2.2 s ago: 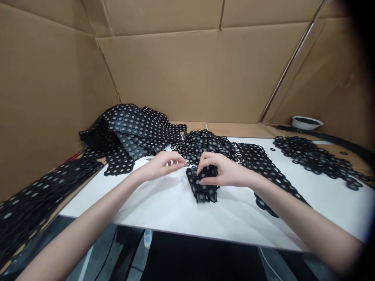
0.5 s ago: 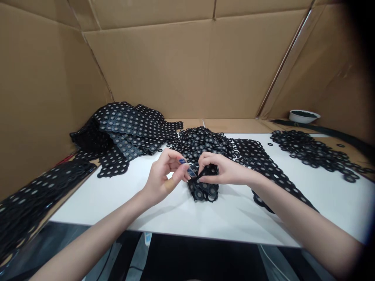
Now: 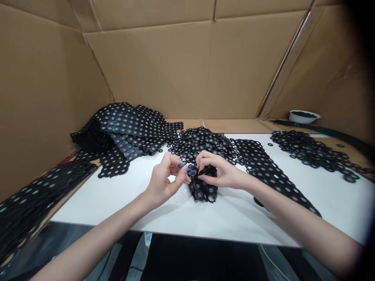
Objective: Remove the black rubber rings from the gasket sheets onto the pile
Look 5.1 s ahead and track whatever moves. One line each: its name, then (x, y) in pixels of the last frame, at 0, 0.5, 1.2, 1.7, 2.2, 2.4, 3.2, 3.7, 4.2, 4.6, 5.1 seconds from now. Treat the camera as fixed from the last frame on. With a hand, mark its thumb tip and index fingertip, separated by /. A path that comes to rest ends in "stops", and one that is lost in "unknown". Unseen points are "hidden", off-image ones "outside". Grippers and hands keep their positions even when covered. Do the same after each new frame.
black rubber gasket strip: (203, 186) (204, 186) (205, 184) (202, 181) (199, 184) (198, 185) (196, 190) (200, 182) (196, 181) (185, 182) (198, 186)
blue pen-shaped tool: (187, 169) (189, 173) (189, 170) (165, 153) (155, 171) stops
left hand: (187, 171)/(179, 168) (189, 175)/(182, 173) (189, 175)/(182, 174) (165, 149)/(161, 144) (163, 161)/(163, 159) (176, 164)/(176, 167) (195, 175)/(191, 180) (189, 176)/(185, 178) (172, 179)/(168, 181) (169, 196)/(165, 198) (180, 192)/(179, 195)
right hand: (203, 176)/(202, 175) (204, 177)/(203, 176) (208, 169)/(203, 169) (206, 167)/(204, 168) (200, 173)/(200, 172) (197, 174)/(196, 173) (195, 172)/(205, 184) (219, 149)/(220, 163) (209, 147)/(213, 147) (187, 163)/(185, 166) (192, 164)/(196, 167)

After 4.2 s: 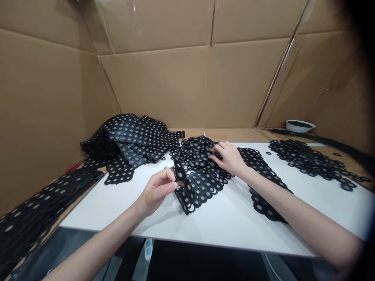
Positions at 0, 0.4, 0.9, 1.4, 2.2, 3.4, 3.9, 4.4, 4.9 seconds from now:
black rubber gasket strip: (198, 187) (187, 189) (200, 192) (204, 189) (208, 193) (206, 195) (196, 169) (193, 186) (207, 186)
left hand: (176, 186)/(172, 188) (174, 201)/(170, 203) (184, 198)/(182, 201) (186, 194)/(186, 198) (191, 198)/(191, 201) (197, 199)/(198, 206) (181, 174)/(182, 176) (172, 203)/(177, 206) (183, 197)/(196, 185)
right hand: (210, 155)/(214, 156) (190, 171)/(187, 174) (194, 172)/(198, 175) (196, 170)/(201, 174) (198, 172)/(201, 176) (196, 169)/(187, 172) (239, 172)/(230, 216) (220, 165)/(215, 171) (228, 188)/(211, 174)

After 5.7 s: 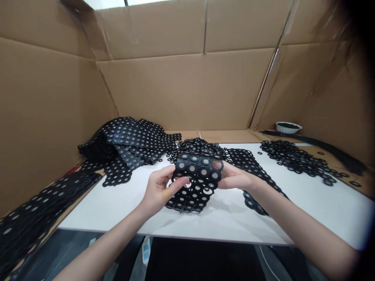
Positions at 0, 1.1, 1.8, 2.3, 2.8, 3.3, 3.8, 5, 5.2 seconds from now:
black rubber gasket strip: (195, 181) (198, 198) (197, 196) (198, 195) (205, 189) (205, 175) (207, 179) (211, 197) (212, 196)
black rubber ring: hidden hidden hidden (195, 170) (187, 138) hidden hidden hidden hidden
left hand: (186, 180)/(184, 180) (197, 179)/(202, 174) (203, 174)/(203, 176) (196, 163)/(195, 167) (189, 137)/(189, 137) (182, 143)/(184, 135) (195, 188)/(198, 162) (203, 184)/(198, 176) (203, 186)/(198, 177)
right hand: (216, 187)/(205, 177) (196, 186)/(214, 194) (194, 182)/(215, 191) (194, 184)/(212, 193) (206, 178)/(201, 180) (210, 182)/(204, 177) (213, 183)/(209, 183) (208, 181)/(207, 194) (208, 181)/(208, 193)

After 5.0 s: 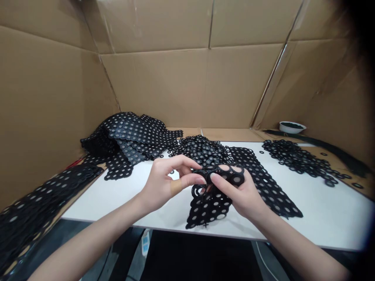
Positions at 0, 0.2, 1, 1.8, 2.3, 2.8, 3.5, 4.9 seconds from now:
black rubber gasket strip: (212, 192) (213, 192) (214, 175) (211, 173) (208, 172) (203, 173) (201, 176) (201, 186)
left hand: (205, 179)/(200, 171) (204, 181)/(199, 173) (198, 176)/(198, 149) (198, 173)/(196, 147) (195, 171)/(191, 144) (190, 164)/(184, 139) (188, 159)/(183, 140) (196, 159)/(197, 154)
right hand: (210, 177)/(208, 190) (210, 176)/(209, 188) (210, 177)/(214, 181) (208, 175)/(212, 179) (208, 176)/(206, 171) (209, 182)/(206, 162) (209, 178)/(205, 169) (211, 168)/(236, 181)

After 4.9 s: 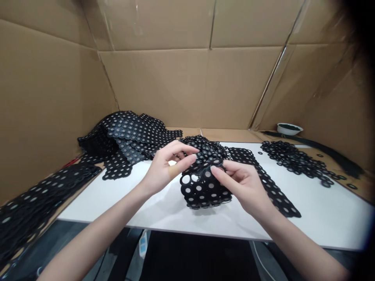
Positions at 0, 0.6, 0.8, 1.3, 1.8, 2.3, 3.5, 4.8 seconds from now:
black rubber gasket strip: (203, 186) (199, 185) (205, 191) (209, 183) (208, 182) (206, 195) (215, 181) (219, 178)
black rubber ring: hidden (210, 160) (189, 134) hidden hidden hidden hidden hidden
black rubber ring: hidden hidden hidden hidden (215, 169) (186, 138) hidden hidden
left hand: (198, 159)/(199, 154) (210, 150)/(204, 165) (191, 131)/(190, 140) (194, 137)/(195, 135) (217, 162)/(213, 167) (189, 133)/(189, 138) (183, 148)/(188, 139) (207, 182)/(213, 154)
right hand: (213, 168)/(238, 182) (210, 178)/(227, 191) (217, 175)/(226, 188) (226, 167)/(226, 178) (215, 176)/(224, 180) (217, 182)/(222, 183) (227, 190)/(242, 194) (227, 187)/(240, 189)

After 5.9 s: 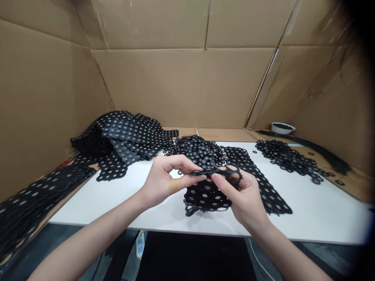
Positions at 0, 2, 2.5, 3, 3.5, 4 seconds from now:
black rubber gasket strip: (209, 189) (200, 179) (204, 172) (205, 172) (206, 173) (207, 200)
left hand: (203, 178)/(201, 172) (189, 192)/(182, 192) (165, 167)/(160, 163) (168, 152)/(166, 149) (176, 160)/(184, 152) (219, 177)/(220, 164)
right hand: (213, 177)/(213, 179) (218, 156)/(212, 147) (238, 145)/(217, 143) (237, 149)/(218, 146) (237, 155)/(217, 148) (224, 178)/(205, 173)

